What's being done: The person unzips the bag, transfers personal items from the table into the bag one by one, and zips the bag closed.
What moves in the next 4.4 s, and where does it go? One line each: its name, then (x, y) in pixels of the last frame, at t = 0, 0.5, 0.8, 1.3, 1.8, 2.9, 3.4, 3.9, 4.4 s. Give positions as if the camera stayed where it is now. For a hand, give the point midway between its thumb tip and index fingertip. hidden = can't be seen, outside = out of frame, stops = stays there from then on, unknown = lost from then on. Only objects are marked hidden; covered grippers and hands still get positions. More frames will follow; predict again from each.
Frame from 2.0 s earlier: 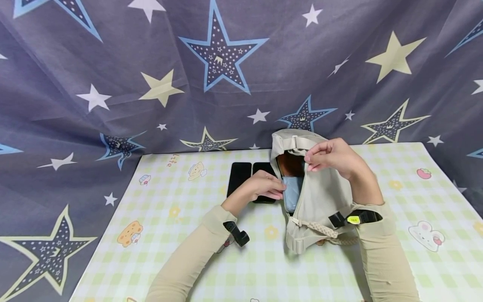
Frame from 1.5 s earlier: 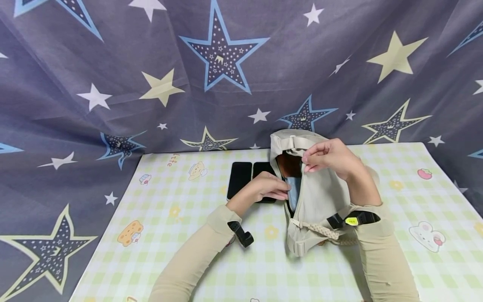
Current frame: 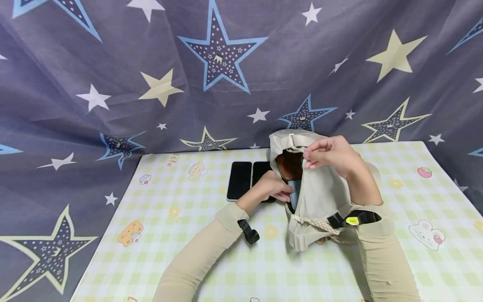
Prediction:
left hand: (286, 191) (286, 190) (285, 191) (284, 193) (257, 173) (233, 175) stops

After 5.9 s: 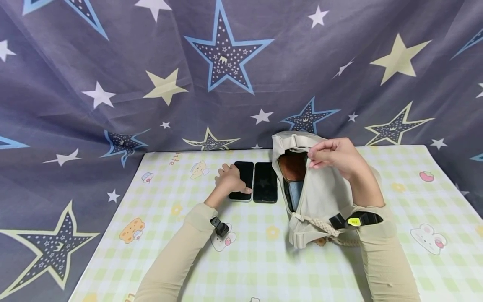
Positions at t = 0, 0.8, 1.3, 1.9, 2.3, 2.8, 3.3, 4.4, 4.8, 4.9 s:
smartphone in pale case: (242, 181) (241, 180) (242, 179) (243, 178) (242, 177) (242, 179) (241, 178) (238, 174) (232, 170) (232, 170)
left hand: (236, 178) (236, 178) (237, 177) (236, 177) (236, 175) (235, 171) (231, 169) (225, 169) (217, 161) (217, 160)

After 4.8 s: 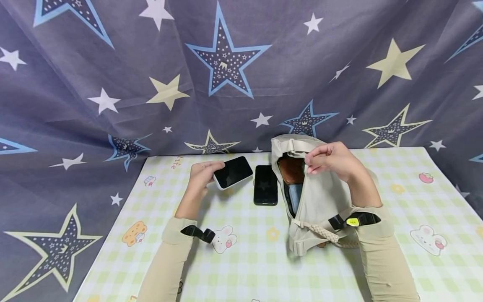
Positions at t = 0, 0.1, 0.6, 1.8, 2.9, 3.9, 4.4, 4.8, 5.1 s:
smartphone in pale case: (233, 173) (233, 173) (246, 176) (280, 180) (289, 176) (292, 174) stops
left hand: (218, 163) (218, 163) (229, 166) (260, 176) (263, 175) (274, 174) (277, 174) stops

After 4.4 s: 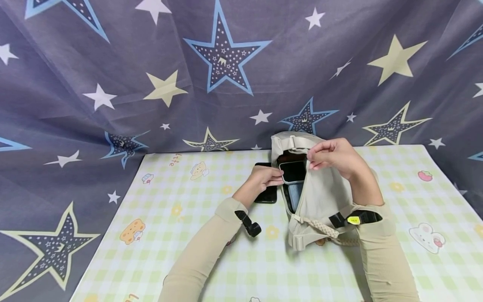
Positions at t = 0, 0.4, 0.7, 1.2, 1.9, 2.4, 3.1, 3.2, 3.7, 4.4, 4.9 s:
black smartphone: (266, 190) (266, 190) (266, 190) (266, 190) (266, 190) (266, 190) (267, 181) stops
left hand: (277, 172) (277, 172) (278, 172) (280, 172) (279, 172) (264, 172) (258, 170) (259, 170) (261, 172) (261, 181) (261, 177)

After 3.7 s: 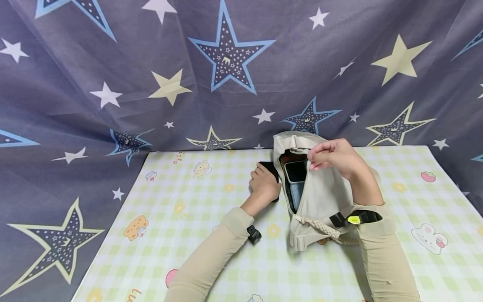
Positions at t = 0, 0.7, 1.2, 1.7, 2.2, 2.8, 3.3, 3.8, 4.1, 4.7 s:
black smartphone: (272, 179) (271, 178) (271, 179) (271, 177) (273, 176) (266, 178) (264, 178) (263, 175) (263, 174) (262, 171)
left hand: (263, 171) (264, 180) (263, 177) (262, 173) (264, 170) (259, 168) (253, 173) (250, 174) (249, 173) (246, 171)

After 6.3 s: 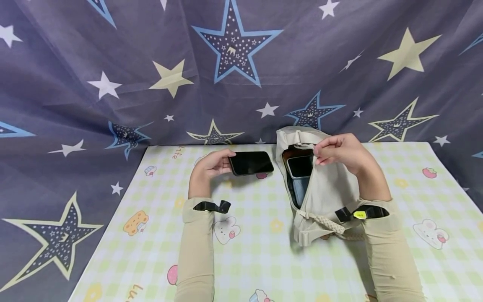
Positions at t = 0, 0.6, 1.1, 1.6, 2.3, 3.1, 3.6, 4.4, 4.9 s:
black smartphone: (251, 163) (256, 168) (264, 172) (276, 180) (287, 184) (290, 186) (293, 187) (295, 189) (296, 190)
left hand: (231, 156) (231, 159) (242, 161) (255, 167) (266, 174) (266, 177) (273, 183) (276, 185) (279, 185)

